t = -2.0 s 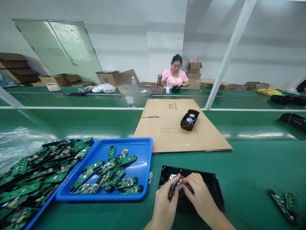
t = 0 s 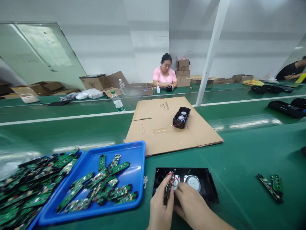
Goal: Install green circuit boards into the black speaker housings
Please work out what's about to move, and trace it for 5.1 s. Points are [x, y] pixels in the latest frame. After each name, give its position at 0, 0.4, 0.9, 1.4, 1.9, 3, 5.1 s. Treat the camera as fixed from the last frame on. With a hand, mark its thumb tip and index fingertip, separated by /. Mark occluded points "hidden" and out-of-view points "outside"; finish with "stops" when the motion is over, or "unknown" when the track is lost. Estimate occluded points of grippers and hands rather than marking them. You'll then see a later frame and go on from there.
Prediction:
left hand: [170, 188]/[171, 176] [171, 189]/[171, 176] [173, 190]/[173, 177] [172, 189]/[172, 177] [173, 189]/[172, 178] [173, 190]/[177, 181] unknown
right hand: [176, 201]/[172, 196] [186, 202]/[183, 202] [187, 183]/[184, 185] [180, 182]/[179, 191] [184, 181]/[181, 185] [182, 184]/[183, 192] [232, 132]/[233, 125]

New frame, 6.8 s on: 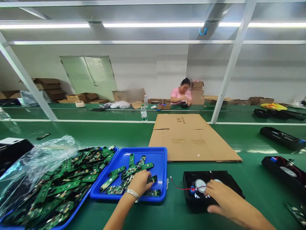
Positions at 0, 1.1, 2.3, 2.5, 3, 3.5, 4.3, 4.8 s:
black speaker housing: [212, 188] [207, 179] stops
green circuit board: [152, 180] [168, 181] [172, 183] [171, 184] [171, 182] [170, 185] [174, 185] [188, 191]
left hand: [151, 184]/[152, 180] [172, 181]/[171, 181] [173, 182]/[175, 181] [173, 183]/[175, 182] [171, 183]/[173, 179] [175, 181]/[176, 181] [180, 184]/[178, 190] [194, 188]/[189, 191]
right hand: [211, 205]/[206, 200] [175, 179]/[173, 183] [175, 180]/[176, 186] [175, 181]/[176, 187] [175, 181]/[175, 186] [175, 180]/[174, 183] [208, 202]/[208, 205] [204, 192]/[199, 190]

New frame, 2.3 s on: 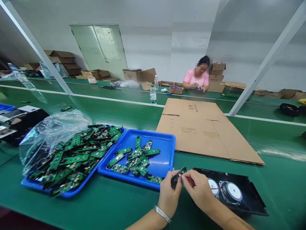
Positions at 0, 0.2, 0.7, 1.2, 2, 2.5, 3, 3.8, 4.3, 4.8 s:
green circuit board: [178, 177] [177, 177] [178, 175] [176, 179] [181, 181] [199, 193] [202, 181] [197, 179] [200, 182] [201, 185]
left hand: [180, 176]/[181, 175] [179, 177]/[182, 176] [178, 177]/[179, 171] [182, 176]/[183, 175] [189, 183]/[184, 185] [209, 194]/[198, 191] [205, 179]/[205, 178] [200, 178]/[201, 181] [201, 179]/[201, 183] [201, 182]/[203, 185]
right hand: [183, 176]/[183, 182] [183, 177]/[183, 182] [182, 176]/[182, 181] [183, 176]/[181, 178] [216, 203]/[216, 205] [213, 191]/[208, 187] [222, 177]/[220, 182] [214, 179]/[210, 183] [212, 184]/[207, 185] [214, 183]/[210, 189]

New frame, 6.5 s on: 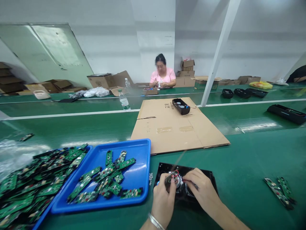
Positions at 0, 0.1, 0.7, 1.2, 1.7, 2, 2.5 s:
green circuit board: [170, 182] [170, 181] [172, 184] [172, 183] [173, 184] [175, 185] [175, 185]
left hand: [172, 178]/[174, 179] [172, 178]/[173, 178] [175, 180]/[176, 182] [176, 180]/[175, 183] [176, 180]/[177, 184] [178, 183]/[181, 182] [176, 183]/[180, 182]
right hand: [186, 178]/[182, 182] [185, 183]/[183, 187] [185, 183]/[181, 188] [185, 184]/[181, 188] [183, 184]/[181, 189] [185, 182]/[179, 176] [183, 184]/[178, 177]

